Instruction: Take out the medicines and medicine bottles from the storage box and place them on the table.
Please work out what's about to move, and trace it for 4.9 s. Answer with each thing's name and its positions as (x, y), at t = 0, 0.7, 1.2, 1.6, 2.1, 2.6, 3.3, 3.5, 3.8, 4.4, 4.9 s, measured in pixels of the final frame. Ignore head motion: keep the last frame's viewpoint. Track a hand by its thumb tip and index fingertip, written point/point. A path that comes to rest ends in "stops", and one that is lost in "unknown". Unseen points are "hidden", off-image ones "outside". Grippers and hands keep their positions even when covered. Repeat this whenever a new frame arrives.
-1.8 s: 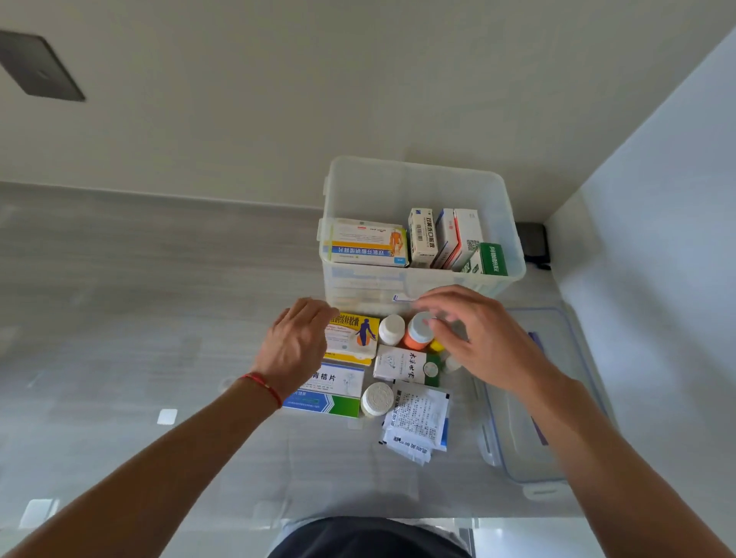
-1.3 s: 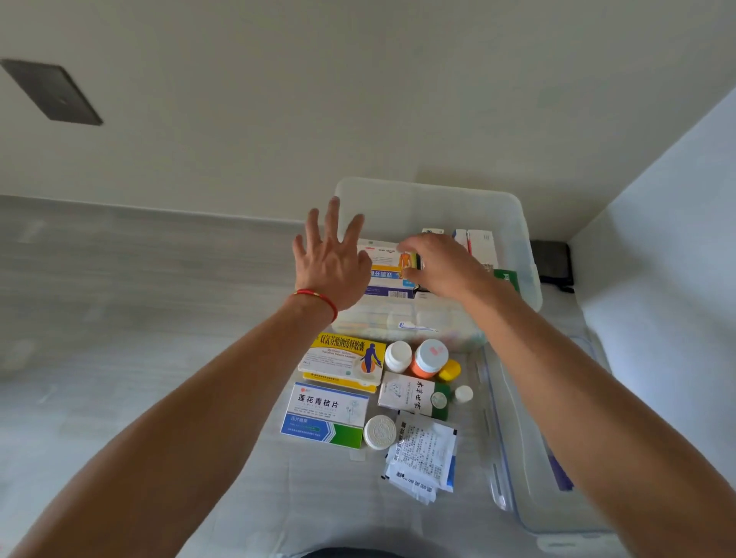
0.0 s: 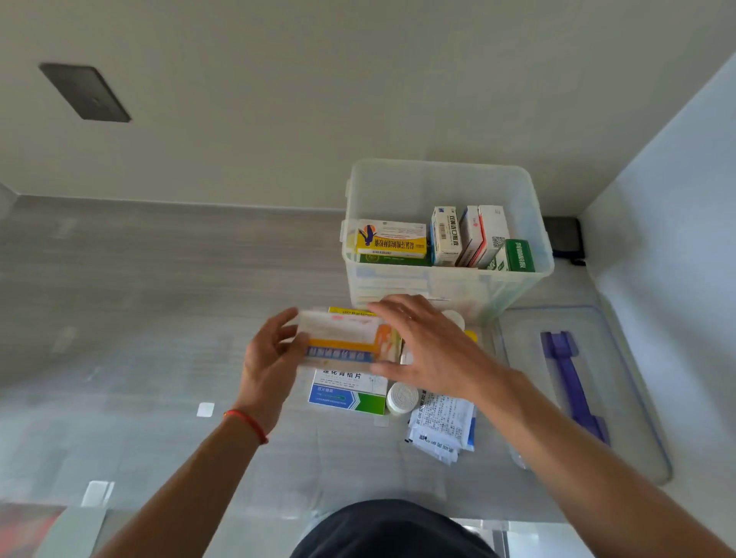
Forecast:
yellow and white medicine box with blue figure: (391, 238) (391, 238) (395, 231) (386, 221) (438, 211) (340, 318) (355, 312) (353, 319) stops
white medicine box with orange and blue stripes: (345, 338) (348, 376) stops
small white and blue oral liquid box: (445, 235) (445, 235) (445, 235) (445, 235) (445, 235) (445, 235) (437, 235) (436, 238) (440, 216) (375, 325) (331, 417)
left hand: (301, 337)/(297, 313) (334, 279)/(347, 256) (376, 218)/(379, 191) (371, 210)/(368, 188) (342, 220)/(346, 211) (320, 318)/(314, 312) (325, 325)/(310, 297) (315, 340)/(302, 305) (316, 334)/(306, 301) (352, 331)/(341, 286) (311, 432)/(310, 405)
right hand: (372, 365)/(367, 302) (450, 281)/(441, 269) (405, 242)/(403, 221) (401, 239)/(399, 209) (443, 247)/(453, 195) (386, 312)/(385, 279) (438, 241)/(443, 219) (442, 243)/(445, 215) (452, 228)/(454, 191) (391, 340)/(375, 291) (377, 379)/(360, 364)

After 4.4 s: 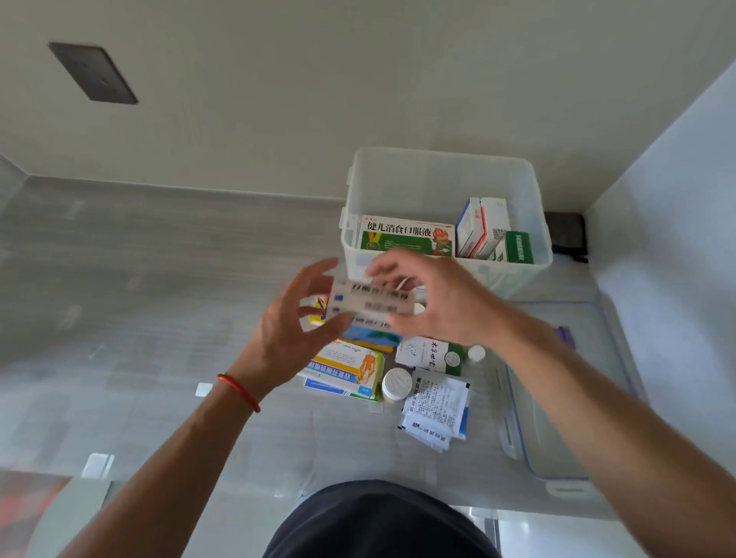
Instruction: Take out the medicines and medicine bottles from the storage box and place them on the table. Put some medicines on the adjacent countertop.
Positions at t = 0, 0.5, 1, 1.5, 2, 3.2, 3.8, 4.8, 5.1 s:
small white and blue oral liquid box: (370, 311) (327, 401) (345, 398) (336, 396) stops
green and white box with cartoon child: (407, 237) (407, 237) (407, 237) (407, 237) (401, 238) (373, 218) (251, 328) outside outside
left hand: (348, 316)/(338, 271) (305, 415)/(305, 389) (337, 399)/(342, 357) (382, 199)/(383, 176) (376, 190)/(367, 167) (296, 213)/(316, 221) (165, 361)/(196, 354) outside outside
right hand: (386, 326)/(371, 277) (371, 365)/(355, 350) (408, 343)/(393, 332) (453, 212)/(443, 204) (414, 248)/(417, 228) (426, 158)/(417, 154) (321, 273)/(311, 262) outside outside

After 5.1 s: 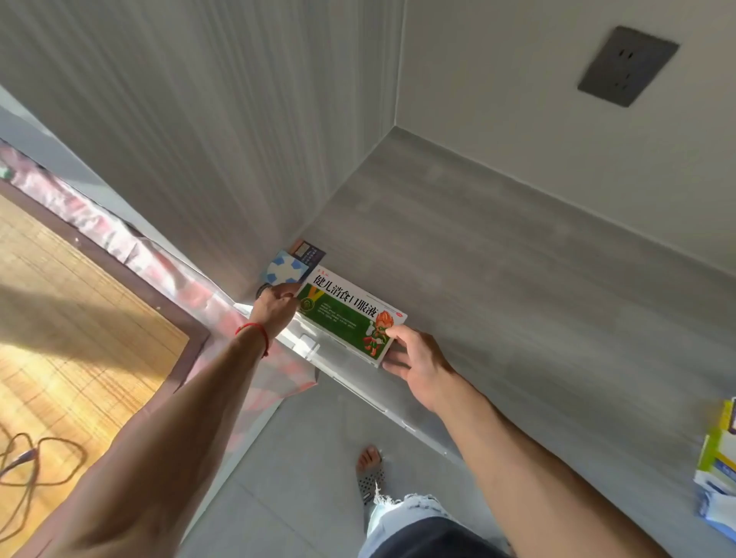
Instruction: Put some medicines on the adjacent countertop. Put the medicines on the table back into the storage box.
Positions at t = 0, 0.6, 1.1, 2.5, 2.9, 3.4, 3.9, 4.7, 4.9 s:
small white and blue oral liquid box: (720, 511) (720, 511) (720, 511) outside outside outside outside outside outside
green and white box with cartoon child: (350, 315) (328, 311) (328, 311) (328, 311) (328, 311) hidden hidden hidden hidden
left hand: (296, 304)/(309, 289) (438, 329)/(446, 313) outside outside outside outside outside outside outside
right hand: (387, 335)/(379, 330) (496, 364)/(483, 356) outside outside outside outside outside outside outside

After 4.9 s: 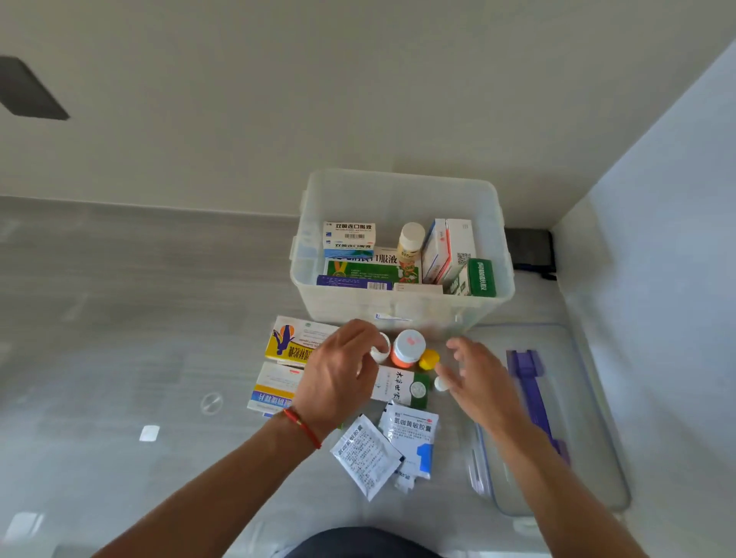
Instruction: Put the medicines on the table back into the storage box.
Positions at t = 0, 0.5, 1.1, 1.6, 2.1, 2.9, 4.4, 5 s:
small bottle with yellow cap: (429, 360) (446, 366) (372, 238) (373, 238) (410, 263) (426, 288) (431, 286) (432, 283)
tiny bottle with white cap: (440, 383) (447, 389) (433, 237) hidden hidden hidden hidden hidden
left hand: (359, 350)/(378, 349) (398, 331)/(414, 321) (389, 238)/(380, 229) (388, 237)/(376, 230) (414, 261)/(411, 247) (429, 283)/(417, 286) (418, 276)/(417, 270) (383, 345)/(389, 342)
right hand: (440, 361)/(447, 346) (441, 372)/(442, 348) (424, 249)/(430, 235) (431, 271)/(435, 273) (468, 231)/(448, 235) (469, 235)/(454, 239) (466, 229)/(458, 241) (453, 302)/(449, 321)

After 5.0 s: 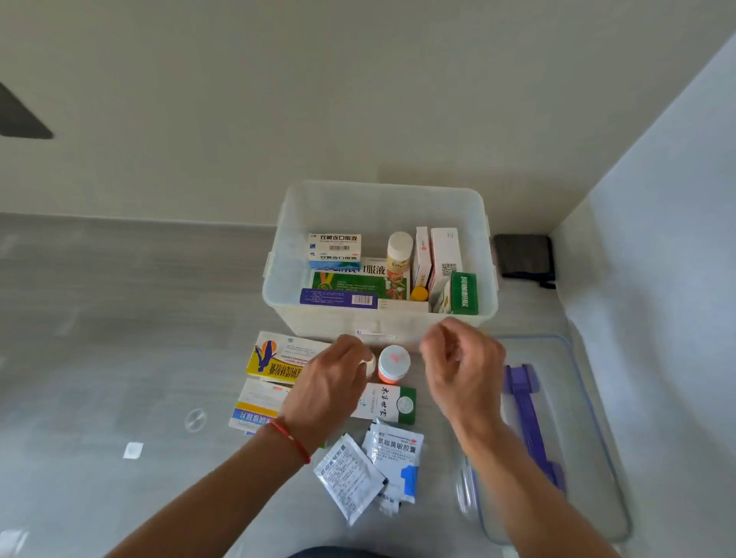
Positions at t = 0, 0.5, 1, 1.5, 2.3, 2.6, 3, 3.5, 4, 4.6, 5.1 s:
white pill bottle: (368, 364) (377, 372) (356, 258) (386, 280) (377, 278) stops
orange bottle with pale cap: (393, 364) (411, 369) (416, 240) (405, 270) stops
bunch of white medicine sachets: (371, 469) (371, 469) (371, 469) (371, 469) (373, 470) (380, 470) (382, 470) (392, 376) (334, 250) (329, 271) (328, 269)
left hand: (360, 363)/(367, 359) (372, 378)/(376, 350) (352, 259)/(349, 239) (381, 278)/(381, 265) (346, 461)/(356, 435) (359, 480)/(368, 427) (372, 481)/(370, 421) (379, 409)/(367, 355) (262, 242)/(273, 202) (276, 229)/(273, 215) (274, 227)/(274, 220)
right hand: (426, 321)/(423, 340) (389, 387)/(415, 353) (405, 259)/(414, 221) (407, 268)/(404, 246) (381, 456)/(407, 420) (378, 473)/(407, 433) (371, 492)/(380, 460) (383, 410)/(397, 373) (326, 254)/(333, 222) (315, 268)/(318, 247) (327, 276)/(334, 251)

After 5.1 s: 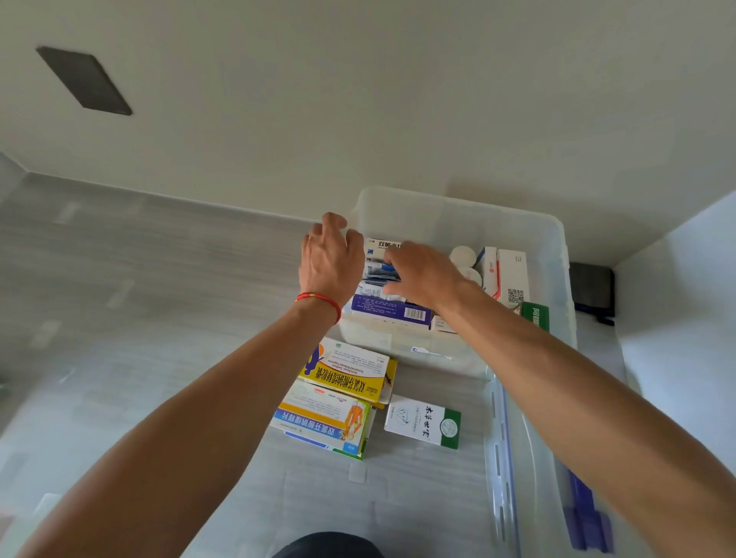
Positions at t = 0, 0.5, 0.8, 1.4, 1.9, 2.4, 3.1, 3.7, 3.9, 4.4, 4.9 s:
yellow and white medicine box with blue figure: (346, 369) (345, 371) (350, 370) (460, 313) (410, 309) (421, 315) (385, 365) stops
white medicine box with orange and blue stripes: (323, 416) (323, 416) (323, 416) (323, 416) (323, 416) (323, 416) (328, 429) (327, 436) (328, 442) (450, 297) (405, 245)
white, blue and green medicine box: (308, 442) (308, 442) (308, 442) (308, 442) (308, 442) hidden hidden (323, 463) (325, 468) hidden hidden
left hand: (344, 231)/(343, 223) (318, 355)/(315, 370) (320, 352)/(317, 372) (399, 298)/(389, 242) (386, 296)/(380, 289) (377, 294)/(387, 284) (307, 448)/(328, 385) (307, 463)/(325, 400) (309, 469)/(323, 410) (348, 317)/(357, 236) (375, 271)/(377, 230)
right hand: (385, 285)/(393, 260) (378, 386)/(391, 386) (366, 383)/(378, 371) (511, 302)/(513, 262) (429, 309)/(429, 307) (457, 288)/(451, 290) (342, 462)/(350, 405) (351, 457)/(357, 415) (352, 465)/(360, 420) (465, 358)/(495, 281) (413, 287)/(427, 225)

